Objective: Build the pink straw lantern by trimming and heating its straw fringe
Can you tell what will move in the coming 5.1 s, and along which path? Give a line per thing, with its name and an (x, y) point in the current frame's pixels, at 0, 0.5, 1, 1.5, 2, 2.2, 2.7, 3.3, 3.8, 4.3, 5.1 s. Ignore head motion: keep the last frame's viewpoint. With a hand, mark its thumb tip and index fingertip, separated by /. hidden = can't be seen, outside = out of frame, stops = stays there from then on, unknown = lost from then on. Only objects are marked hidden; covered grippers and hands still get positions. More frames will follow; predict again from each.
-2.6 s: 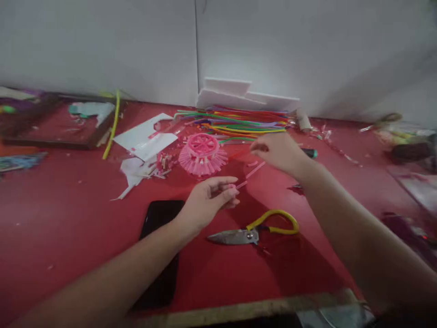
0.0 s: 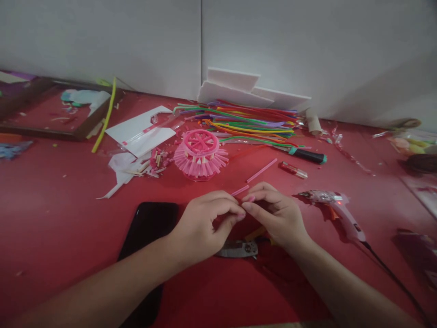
left hand: (236, 213)/(244, 219) (242, 212)/(246, 219) (244, 214)/(247, 219) (252, 212)/(243, 212) (247, 210)/(240, 192) (243, 212)/(238, 193) (241, 221)/(247, 217) (239, 206)/(238, 194) (242, 207)/(235, 210) (254, 212)/(239, 212) (255, 218)/(237, 208)
right hand: (241, 203)/(241, 204) (244, 201)/(245, 203) (248, 199)/(247, 201) (255, 194)/(255, 194) (250, 197)/(251, 197) (252, 196)/(252, 197) (254, 196)/(254, 198) (256, 192)/(256, 192) (255, 194)/(256, 194) (247, 204)/(249, 206) (246, 205)/(245, 196)

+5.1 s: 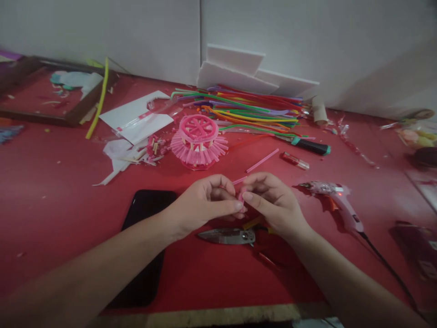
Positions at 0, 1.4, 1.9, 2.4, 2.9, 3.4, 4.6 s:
yellow and red handled scissors: (247, 236) (247, 236) (247, 236) (247, 236) (301, 221) (292, 225) (289, 226)
left hand: (252, 207)/(234, 197) (250, 205)/(229, 199) (249, 213)/(226, 197) (241, 199)/(217, 194) (243, 203)/(218, 192) (244, 217)/(238, 199) (243, 221)/(242, 201)
right hand: (244, 193)/(243, 185) (238, 204)/(230, 195) (241, 201)/(228, 197) (289, 245)/(272, 238) (316, 238)/(336, 243) (294, 246)/(336, 243) (292, 239)/(332, 247)

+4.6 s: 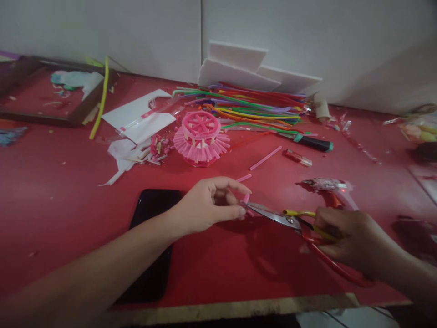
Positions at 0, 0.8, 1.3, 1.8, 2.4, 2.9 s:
yellow and red handled scissors: (294, 222) (297, 214) (300, 211) (300, 211) (301, 211) hidden
long pink straw: (244, 178) (244, 178) (244, 178) (237, 183) (253, 162) (235, 175)
long pink straw: (266, 158) (266, 158) (266, 158) (266, 158) (259, 163) (256, 175)
left hand: (249, 218)/(247, 198) (244, 194)/(242, 187) (233, 198)/(247, 190) (213, 192)/(225, 186) (233, 183)/(236, 180) (246, 187)/(237, 188)
right hand: (297, 234)/(337, 242) (302, 231)/(326, 228) (310, 229)/(326, 229) unknown

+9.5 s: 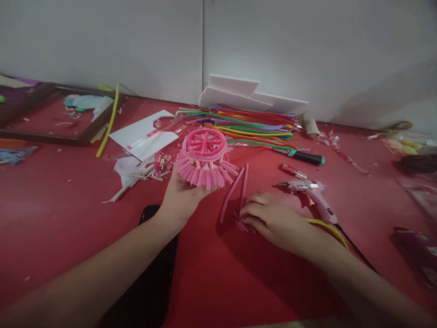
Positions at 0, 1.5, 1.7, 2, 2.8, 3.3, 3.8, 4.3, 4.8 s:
pink straw lantern: (205, 158) (192, 153) (198, 157) (208, 164) (213, 165) (217, 168) (218, 169) (218, 168) (204, 157)
left hand: (226, 184)/(201, 153) (217, 176)/(191, 152) (224, 185)/(195, 155) (227, 194)/(202, 165) (228, 199)/(202, 157) (233, 203)/(207, 154) (234, 206)/(210, 154) (233, 205)/(210, 155) (220, 180)/(198, 158)
right hand: (247, 215)/(241, 222) (250, 155)/(244, 141) (259, 163)/(257, 163) (246, 179)/(248, 181) (246, 185)/(238, 184) (250, 191)/(243, 194) (252, 189)/(245, 199) (255, 186)/(243, 197) (260, 218)/(254, 219)

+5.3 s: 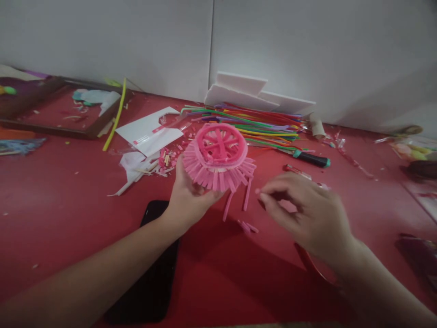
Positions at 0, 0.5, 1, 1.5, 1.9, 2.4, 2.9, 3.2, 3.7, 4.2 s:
pink straw lantern: (218, 158) (222, 160) (223, 160) (226, 162) stops
left hand: (232, 188)/(200, 147) (235, 193)/(202, 157) (233, 193)/(203, 157) (238, 201)/(212, 152) (238, 202)/(214, 151) (237, 206)/(217, 154) (237, 204)/(213, 154) (235, 204)/(214, 156) stops
right hand: (265, 193)/(261, 199) (257, 180)/(245, 184) (250, 185)/(246, 186) (255, 187)/(250, 180) (253, 191)/(250, 185) (256, 191)/(252, 191) (256, 196)/(256, 193) (259, 188)/(250, 192) (265, 189)/(254, 188) (264, 192)/(251, 187)

